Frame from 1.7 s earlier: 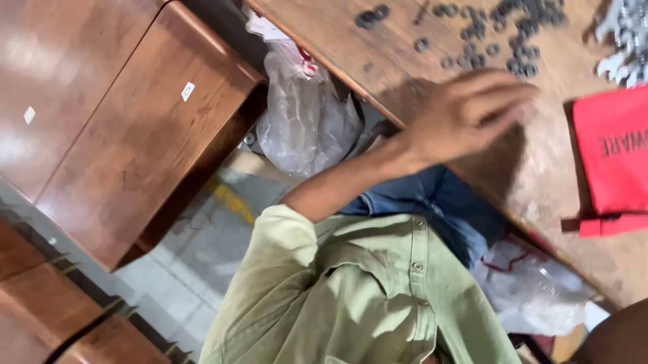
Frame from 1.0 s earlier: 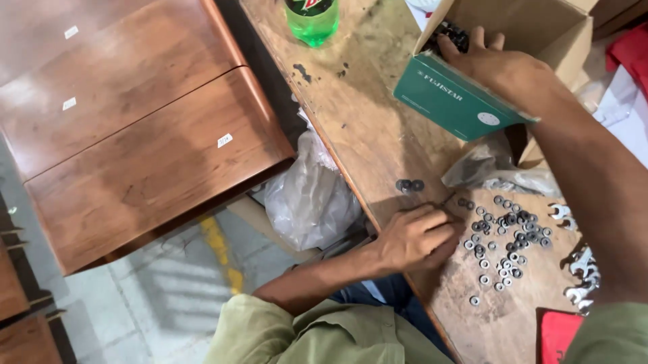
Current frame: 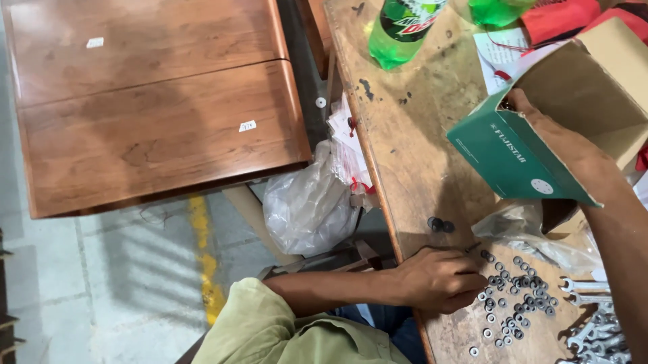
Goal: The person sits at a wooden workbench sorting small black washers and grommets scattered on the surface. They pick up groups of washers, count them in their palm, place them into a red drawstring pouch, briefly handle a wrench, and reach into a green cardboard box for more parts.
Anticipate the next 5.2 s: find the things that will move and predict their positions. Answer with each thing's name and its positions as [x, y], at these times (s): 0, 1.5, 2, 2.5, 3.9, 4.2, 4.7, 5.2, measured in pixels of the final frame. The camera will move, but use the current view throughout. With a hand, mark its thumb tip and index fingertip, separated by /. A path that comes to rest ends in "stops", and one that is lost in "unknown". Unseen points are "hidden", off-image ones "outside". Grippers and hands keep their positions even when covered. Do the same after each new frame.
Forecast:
handful of black nuts: hidden [572, 124] [622, 136] outside outside outside outside outside
left hand: [475, 295]/[480, 287] [478, 303]/[475, 292] [469, 299]/[466, 293] [505, 307]/[527, 335] [502, 320]/[523, 357] [502, 323]/[520, 358] [491, 319]/[507, 351] [497, 320]/[515, 353]
right hand: [503, 129]/[491, 111] [588, 102]/[579, 103] [617, 98]/[609, 96] [576, 353]/[556, 345] outside/[540, 358] outside/[552, 358] outside/[515, 356] outside/[544, 360]

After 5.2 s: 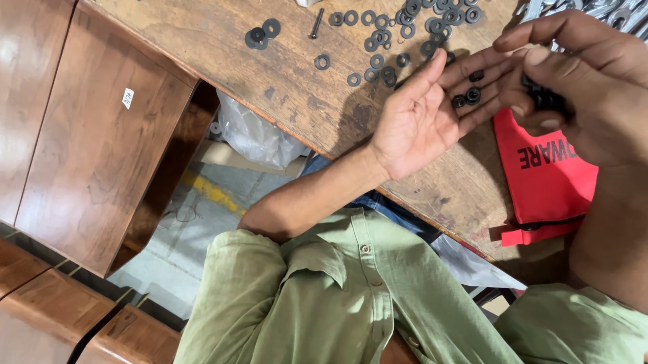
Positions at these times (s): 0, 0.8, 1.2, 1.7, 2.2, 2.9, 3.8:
handful of black nuts: [470, 93] [475, 85] [477, 78] [471, 91] [469, 91] [472, 93] [472, 88]
left hand: [435, 53]/[496, 62] [455, 82]/[495, 53] [470, 91]/[496, 55] [457, 74]/[494, 60] [446, 66]/[490, 68] [440, 61]/[489, 67] [440, 62]/[492, 63]
right hand: [538, 56]/[511, 44] [537, 41]/[505, 42] [544, 38]/[513, 41] [529, 52]/[529, 48] [511, 70]/[508, 57] [505, 76]/[500, 55] [550, 40]/[522, 23]

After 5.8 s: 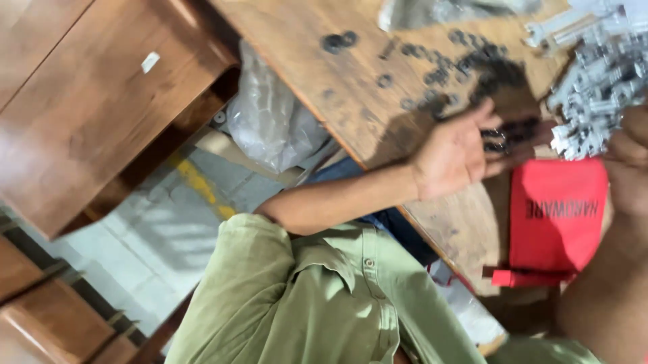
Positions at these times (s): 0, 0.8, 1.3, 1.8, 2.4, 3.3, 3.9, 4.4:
handful of black nuts: [508, 134] [543, 138] [543, 126] [540, 121] [551, 120] [545, 122] [545, 120] [555, 118]
left hand: [489, 96]/[533, 114] [529, 105]/[574, 123] [525, 90]/[569, 112] [521, 81]/[570, 107] [532, 80]/[579, 101] [524, 81]/[570, 106] [523, 81]/[572, 103] [540, 80]/[589, 97]

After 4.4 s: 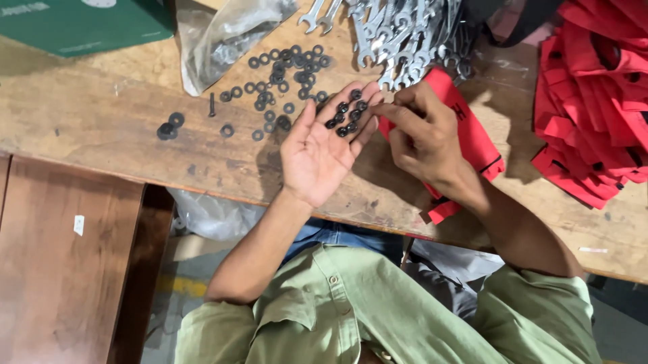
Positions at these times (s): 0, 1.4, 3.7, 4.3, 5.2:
handful of black nuts: [347, 113] [345, 113] [355, 97] [349, 106] [343, 113]
left hand: [308, 100]/[359, 81] [309, 102]/[357, 83] [319, 81]/[370, 66] [304, 90]/[360, 77] [296, 99]/[355, 84]
right hand: [402, 122]/[379, 107] [402, 125]/[376, 105] outside [421, 87]/[404, 80] [392, 137]/[362, 114]

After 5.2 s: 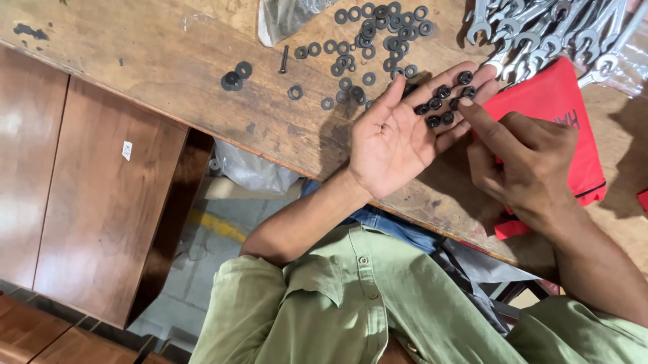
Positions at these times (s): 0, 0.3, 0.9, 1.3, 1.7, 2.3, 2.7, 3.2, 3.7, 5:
red HARDWARE zip pouch: [555, 126] [555, 126] [555, 126] [555, 126] [555, 126] [555, 126] [555, 126] [555, 126] [555, 126] [533, 130]
handful of black nuts: [446, 100] [446, 99] [447, 102] [445, 105] [445, 105] [448, 108] [443, 114] [503, 121] [512, 157] hidden
left hand: [396, 72]/[469, 68] [395, 70]/[472, 64] [398, 76]/[469, 73] [398, 80]/[466, 74] [398, 76]/[467, 76] [405, 80]/[470, 87] [404, 82]/[470, 80] [477, 92]/[524, 108] [524, 145]/[571, 126] [564, 212]/[591, 194]
right hand: [488, 137]/[465, 105] [470, 151]/[447, 124] [464, 143]/[440, 105] [489, 129]/[478, 79] [522, 109]/[518, 80] [464, 120]/[464, 94] [464, 118]/[452, 93] [583, 111]/[547, 89] [574, 155]/[543, 122] [642, 174]/[575, 149]

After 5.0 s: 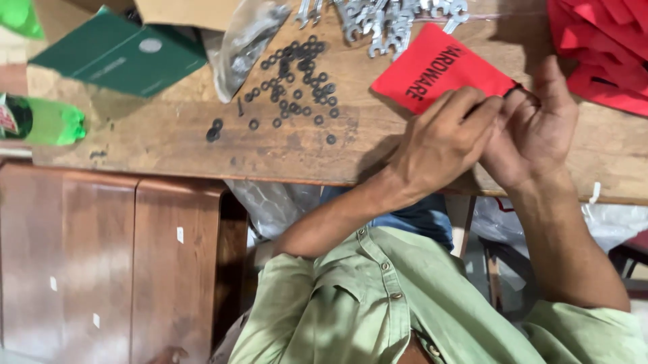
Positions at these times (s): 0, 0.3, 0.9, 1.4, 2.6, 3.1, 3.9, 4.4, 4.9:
red HARDWARE zip pouch: [443, 79] [436, 72] [438, 74] [441, 90] [458, 89] [454, 86] [450, 98] [436, 96] [429, 89]
left hand: [493, 124]/[497, 98] [488, 111]/[492, 88] [449, 100]/[454, 74] [426, 96]/[431, 71] [459, 105]/[471, 84] [452, 89]/[456, 75] [459, 114]/[462, 97] [411, 142]/[425, 126] [402, 142]/[417, 119]
right hand: [552, 63]/[485, 74] [563, 38]/[510, 22] [470, 121]/[460, 94] [502, 152]/[492, 143] [502, 155]/[500, 106] [492, 136]/[493, 116] [494, 144]/[496, 128] [476, 149]/[469, 134] [419, 166]/[428, 148]

